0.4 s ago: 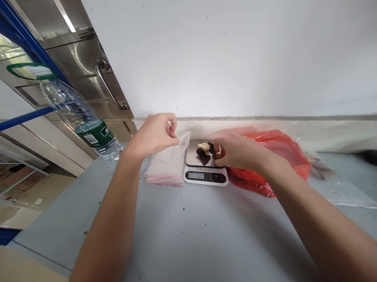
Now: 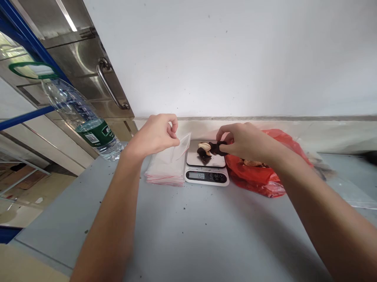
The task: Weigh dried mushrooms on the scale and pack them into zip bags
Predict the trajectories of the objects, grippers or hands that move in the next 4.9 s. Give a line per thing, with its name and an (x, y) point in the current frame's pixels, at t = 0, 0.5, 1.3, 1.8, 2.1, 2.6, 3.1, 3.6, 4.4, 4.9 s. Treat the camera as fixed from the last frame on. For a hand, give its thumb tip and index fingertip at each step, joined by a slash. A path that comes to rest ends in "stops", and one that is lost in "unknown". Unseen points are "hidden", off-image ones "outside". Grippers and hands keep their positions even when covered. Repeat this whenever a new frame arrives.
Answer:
clear zip bag: (174, 154) (174, 155) (175, 155) (178, 155) (199, 147) (174, 150) (176, 154) (181, 156) (180, 151) (169, 152)
brown dried mushroom piece: (221, 148) (220, 147) (268, 151) hidden hidden hidden hidden hidden hidden hidden
dark dried mushroom pieces: (205, 156) (205, 156) (205, 156) (205, 156) (205, 156) (205, 156) (205, 153) (209, 149) (187, 148) (159, 161)
left hand: (169, 145)/(171, 136) (170, 146)/(171, 136) (171, 146)/(171, 136) (184, 140)/(172, 128) (205, 152)/(198, 125) (182, 162)/(185, 142) (184, 167)/(185, 152) (189, 169)/(192, 152) (200, 163)/(197, 148) (184, 158)/(181, 145)
right hand: (223, 150)/(219, 147) (222, 150)/(217, 146) (261, 140)/(248, 138) (194, 143)/(195, 155) (202, 142)/(201, 142) (200, 152)/(199, 140) (211, 158)/(201, 155) (209, 154)/(201, 149) (194, 151)/(186, 131) (204, 154)/(194, 150)

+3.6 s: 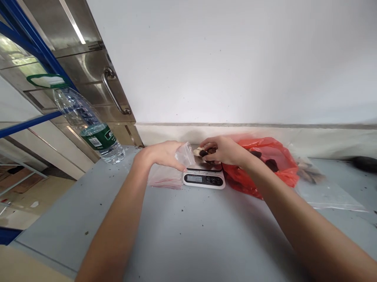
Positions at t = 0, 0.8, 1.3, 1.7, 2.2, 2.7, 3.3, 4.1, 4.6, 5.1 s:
clear zip bag: (180, 160) (180, 155) (171, 156) (184, 157) hidden (239, 151) (242, 146) (238, 160) (232, 156) (220, 153)
pale dried mushroom piece: (199, 152) (200, 152) (201, 153) (190, 146) (209, 166) (211, 163) (219, 161) (221, 170) (214, 166) (206, 165)
dark dried mushroom pieces: (206, 154) (185, 152) (159, 164) (174, 166) (226, 180) (224, 173) (228, 162) (231, 172) (222, 167) (216, 168)
left hand: (188, 172)/(190, 156) (197, 167)/(195, 152) (183, 162)/(180, 149) (200, 158)/(197, 147) (229, 132)/(225, 142) (215, 131)/(204, 143) (212, 130)/(208, 137) (221, 137)/(213, 143) (216, 138)/(213, 146) (208, 135)/(204, 143)
right hand: (207, 158)/(199, 153) (192, 155)/(185, 136) (202, 158)/(192, 154) (195, 140)/(200, 136) (231, 129)/(243, 135) (233, 134)/(246, 129) (239, 134)/(253, 139) (224, 145)/(248, 151) (217, 141)/(230, 147) (216, 142)/(231, 149)

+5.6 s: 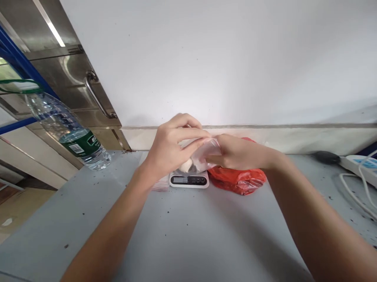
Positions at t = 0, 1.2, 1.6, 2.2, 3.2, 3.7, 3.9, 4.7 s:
clear zip bag: (199, 155) (287, 174) stops
pale dried mushroom piece: (186, 165) hidden hidden (289, 161) stops
tan dried mushroom pieces: hidden hidden hidden hidden hidden hidden (237, 149) (230, 139)
left hand: (205, 136)/(210, 140) (252, 182)/(247, 181) (247, 196)/(242, 196) (227, 168)/(225, 177) (212, 166)/(217, 169) (205, 162)/(209, 168) (197, 159)/(201, 163) (182, 156)/(184, 152)
right hand: (204, 161)/(216, 161) (274, 160)/(264, 151) (240, 168)/(238, 168) (221, 170)/(221, 164) (234, 167)/(233, 165) (242, 158)/(229, 152) (243, 157)/(229, 152) (229, 150)/(224, 145)

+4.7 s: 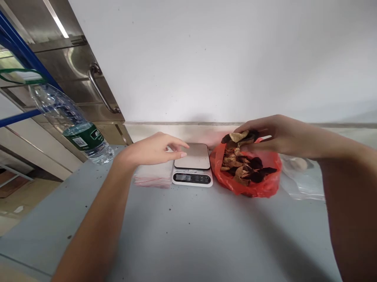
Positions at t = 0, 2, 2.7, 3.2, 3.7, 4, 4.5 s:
tan dried mushroom pieces: (239, 137) (183, 155) stops
dark and tan dried mushroom piece: hidden (196, 159) (197, 155) (205, 151) (214, 147) (211, 148) (192, 162)
left hand: (186, 154)/(188, 149) (149, 169)/(151, 172) (150, 167)/(152, 171) (151, 164)/(149, 167) (151, 166)/(147, 163) stops

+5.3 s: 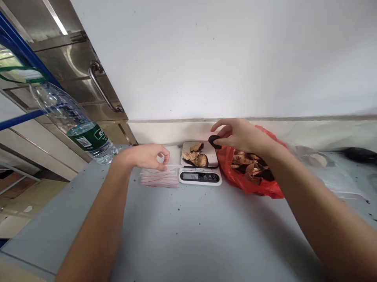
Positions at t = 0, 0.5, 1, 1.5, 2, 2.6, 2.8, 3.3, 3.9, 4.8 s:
clear zip bag: (162, 168) (162, 168) (161, 164) (163, 159) (170, 146) (161, 156) (162, 156) (165, 157) (168, 161) (169, 162)
left hand: (164, 170)/(162, 167) (160, 170)/(159, 167) (160, 162)/(153, 158) (169, 141)/(168, 140) (184, 164)/(183, 125) (172, 164)/(167, 143) (173, 164)/(169, 147) (174, 166)/(169, 149) (180, 170)/(175, 149) (181, 171)/(177, 150)
right hand: (217, 142)/(211, 136) (217, 143)/(210, 140) (227, 146)/(221, 144) (184, 148)/(189, 157) (168, 148)/(172, 141) (184, 163)/(187, 146) (185, 164)/(189, 147) (187, 158)/(186, 150) (195, 157)/(191, 147) (199, 155)/(191, 156)

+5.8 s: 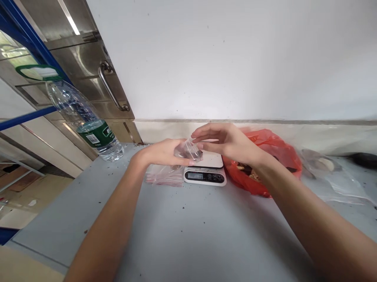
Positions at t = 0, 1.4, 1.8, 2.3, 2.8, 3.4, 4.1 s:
clear zip bag: (181, 154) (211, 151) (216, 152) (218, 151) (216, 154) (222, 159) (227, 163)
tan dried mushroom pieces: (187, 151) (200, 167) (205, 167) (205, 166) (201, 167) (203, 171) (211, 175)
dark and tan dried mushroom piece: (193, 154) (215, 162) (219, 163) (222, 164) (216, 168) (219, 174) (228, 179)
left hand: (199, 165)/(195, 153) (223, 126)/(220, 137) (214, 129)/(206, 135) (210, 130)/(206, 138) (212, 128)/(207, 143) (222, 132)/(218, 142) (221, 136)/(220, 149)
right hand: (197, 145)/(194, 141) (216, 131)/(233, 138) (239, 133)/(239, 131) (242, 137)/(259, 144) (225, 145)/(244, 150) (222, 144)/(239, 153) (216, 142)/(235, 153)

